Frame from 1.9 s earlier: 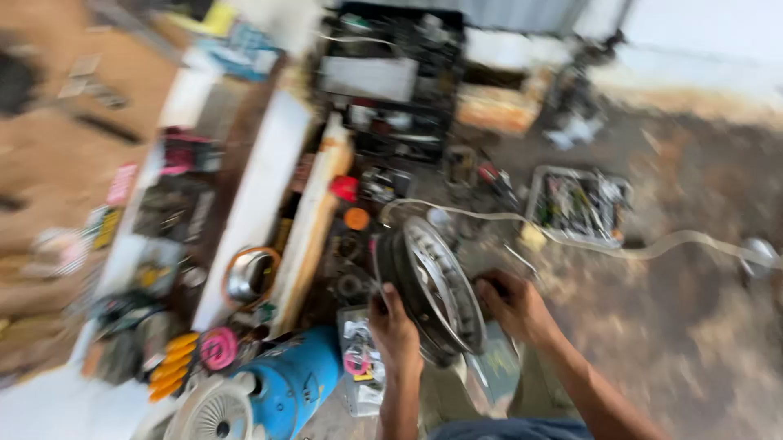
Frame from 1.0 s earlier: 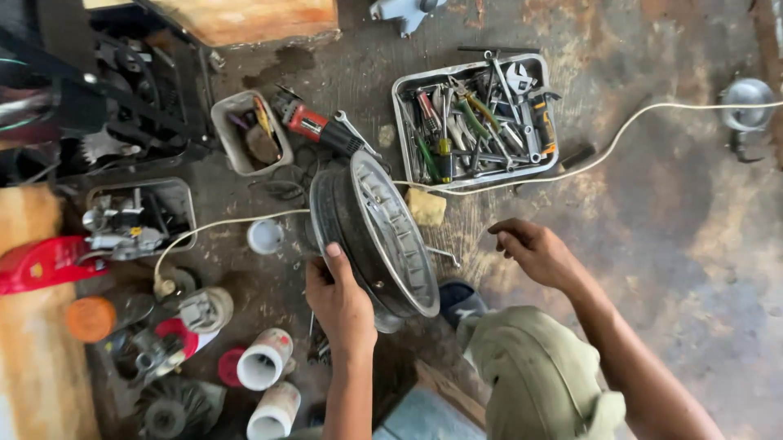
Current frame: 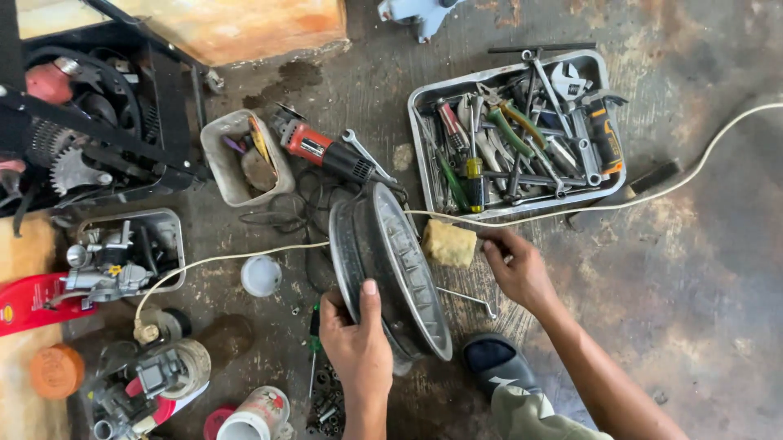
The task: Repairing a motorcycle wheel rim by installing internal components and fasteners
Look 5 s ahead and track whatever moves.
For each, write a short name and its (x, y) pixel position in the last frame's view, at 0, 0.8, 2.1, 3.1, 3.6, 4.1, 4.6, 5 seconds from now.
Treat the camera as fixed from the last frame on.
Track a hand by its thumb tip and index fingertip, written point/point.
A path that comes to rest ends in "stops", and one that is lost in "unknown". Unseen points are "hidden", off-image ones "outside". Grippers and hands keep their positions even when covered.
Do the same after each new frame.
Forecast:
silver metal wheel rim: (389, 274) (384, 266) (404, 263) (408, 264) (409, 265) (404, 261) stops
large silver adjustable wrench: (579, 119) (579, 119) (579, 119) (609, 110) (606, 111) (620, 83) stops
hammer with black and orange handle: (603, 132) (603, 132) (603, 132) (573, 148) (571, 150) (593, 123) (595, 128) (599, 138)
yellow and black screwdriver: (473, 174) (473, 174) (465, 165) (456, 173) stops
right hand: (488, 247)/(482, 236) (471, 178)/(520, 143) (463, 188)/(486, 165) (532, 181)/(554, 165) (545, 175)/(563, 167) (577, 148)/(595, 135) (592, 152)/(598, 142) (496, 211)/(496, 202)

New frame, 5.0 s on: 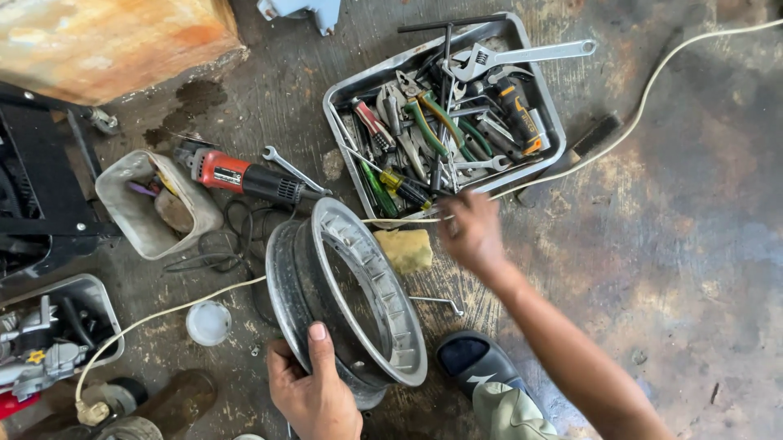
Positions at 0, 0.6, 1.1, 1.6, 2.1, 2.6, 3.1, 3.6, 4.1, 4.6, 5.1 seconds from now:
silver metal wheel rim: (346, 296) (346, 301) (341, 310) (341, 313) (341, 312) (346, 309) (347, 307) (355, 306) (352, 306) (354, 301) (359, 300)
hammer with black and orange handle: (517, 114) (517, 114) (517, 114) (517, 114) (517, 114) (517, 114) (517, 114) (517, 114) (517, 114) (459, 131) (462, 134)
yellow and black screwdriver: (393, 180) (393, 183) (408, 179) (428, 161) (429, 164) (415, 183) (402, 197) stops
pliers with green and yellow handles: (428, 119) (428, 119) (428, 119) (428, 119) (428, 119) (428, 119) (413, 114) (414, 143) (404, 140) stops
long black T-handle wrench: (445, 76) (445, 76) (442, 77) (445, 76) (449, 77) (447, 87) (438, 75) (439, 100) (430, 95) stops
long silver combination wrench: (467, 87) (467, 87) (467, 87) (467, 87) (467, 87) (467, 87) (460, 86) (443, 110) (436, 104) (434, 119) (434, 119)
left hand: (315, 333)/(316, 344) (313, 343)/(312, 345) (310, 349)/(307, 345) (312, 352)/(311, 352) (315, 345)/(318, 357) (322, 336)/(324, 346) stops
right hand: (442, 211)/(439, 202) (404, 215)/(400, 195) (428, 206)/(413, 192) (431, 191)/(428, 175) (433, 199)/(427, 180) (430, 212)/(419, 195) (396, 150)/(413, 91) (410, 189)/(408, 137) (396, 160)/(409, 124) (446, 166)/(464, 138) (434, 177)/(466, 142)

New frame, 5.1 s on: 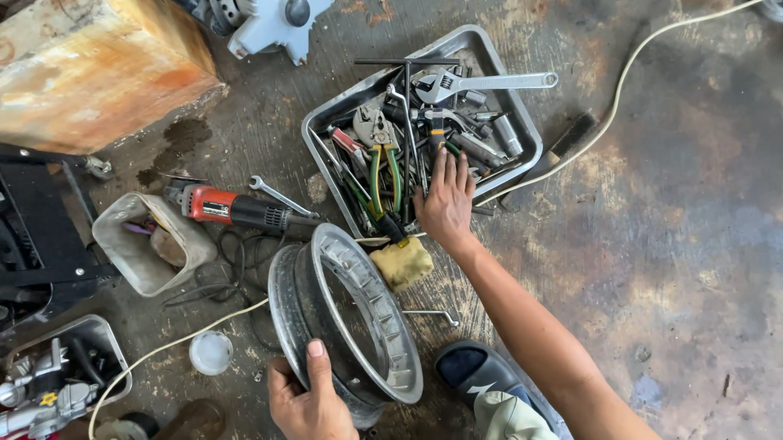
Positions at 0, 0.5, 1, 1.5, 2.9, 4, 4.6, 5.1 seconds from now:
silver metal wheel rim: (345, 317) (346, 317) (330, 329) (297, 392) outside outside outside outside
hammer with black and orange handle: (438, 144) (451, 139) (468, 130) (491, 172) stops
left hand: (312, 350)/(313, 360) (313, 349)/(315, 358) (295, 362)/(290, 355) (263, 433)/(268, 425) outside outside outside outside
right hand: (419, 188)/(446, 151) (457, 175)/(445, 137) (484, 157)/(468, 123) (485, 201)/(480, 180) outside outside outside outside

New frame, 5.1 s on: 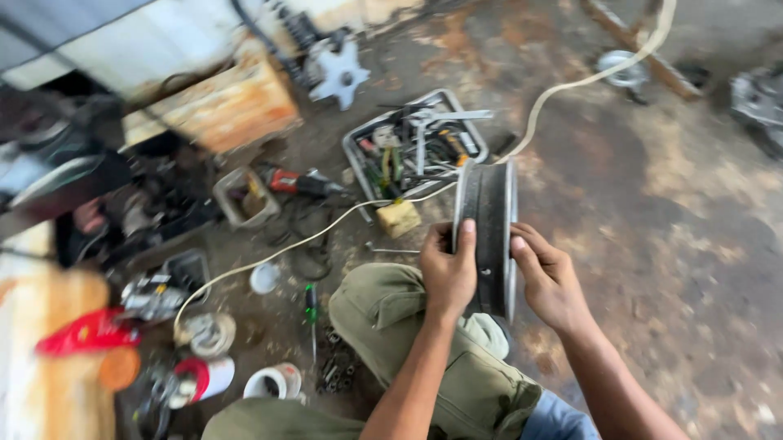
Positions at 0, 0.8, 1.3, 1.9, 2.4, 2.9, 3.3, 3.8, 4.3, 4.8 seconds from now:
silver metal wheel rim: (487, 237) (175, 294) (306, 250) (395, 239) (410, 245) (414, 252) (416, 256) (347, 324) (339, 413) (340, 424)
short black T-handle socket wrench: hidden hidden hidden hidden hidden (601, 242) (542, 248) (461, 261) outside outside
left hand: (470, 221)/(466, 235) (177, 367)/(174, 391) (281, 293)/(285, 313) (372, 249)/(372, 271) (385, 248)/(385, 270) (390, 253)/(387, 270) (379, 262)/(386, 282) (265, 369)/(290, 383) outside outside
right hand: (518, 239)/(495, 228) (385, 287)/(367, 286) (438, 263)/(422, 262) (495, 239)/(484, 232) (499, 243)/(490, 234) (509, 270)/(502, 267) (544, 264)/(537, 241) (468, 272)/(469, 258) outside outside

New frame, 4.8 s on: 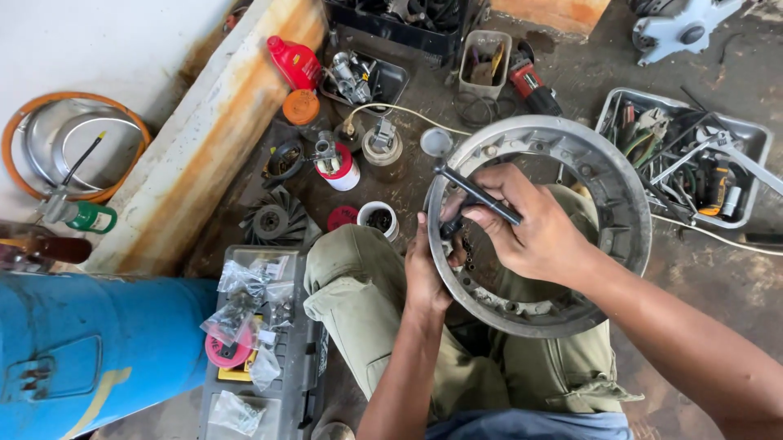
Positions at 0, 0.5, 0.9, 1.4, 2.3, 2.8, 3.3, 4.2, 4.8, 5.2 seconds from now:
silver metal wheel rim: (538, 226) (536, 223) (535, 221) (524, 225) (529, 227) (529, 229) (535, 236) (526, 216) (483, 215) (482, 215)
short black T-handle socket wrench: (469, 205) (473, 208) (480, 204) (467, 202) (447, 198) (459, 235) (445, 228) (704, 233) (610, 216) (605, 206)
left hand: (417, 215)/(447, 231) (414, 217)/(441, 233) (412, 215)/(441, 228) (424, 230)/(437, 224) (426, 228)/(442, 228) (424, 232)/(437, 225) (435, 233)/(444, 232) (422, 123)/(441, 156) (461, 112)/(460, 144) (428, 129)/(432, 139)
right hand: (459, 203)/(463, 184) (462, 212)/(460, 198) (462, 211)/(459, 181) (456, 206)/(440, 189) (477, 225)/(429, 200) (470, 203)/(473, 193) (460, 223)/(485, 205) (665, 137)/(613, 131) (584, 137)/(555, 119) (574, 130)/(548, 116)

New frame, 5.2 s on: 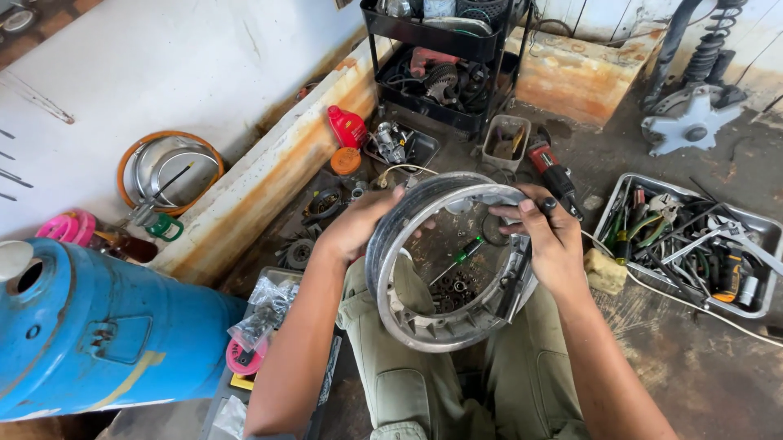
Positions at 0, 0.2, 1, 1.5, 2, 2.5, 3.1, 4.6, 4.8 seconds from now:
silver metal wheel rim: (453, 262) (452, 257) (461, 282) (468, 279) (468, 278) (464, 273) (456, 276) (478, 263) (478, 257)
short black T-handle socket wrench: (524, 262) (518, 259) (562, 268) (563, 250) (551, 229) (570, 250) (594, 217) hidden hidden
left hand: (411, 187)/(422, 194) (390, 221)/(403, 224) (377, 226)/(395, 237) (400, 251)/(397, 229) (393, 238)/(395, 230) (389, 238)/(391, 223) (381, 253)/(388, 229) (398, 251)/(400, 226) (400, 245)/(403, 224)
right hand: (530, 200)/(515, 187) (527, 195)/(513, 181) (545, 210)/(525, 211) (545, 204)/(534, 213) (538, 191)/(548, 211) (567, 199)/(562, 212) (621, 198)/(602, 209) (479, 232)/(477, 226) (484, 235)/(475, 231)

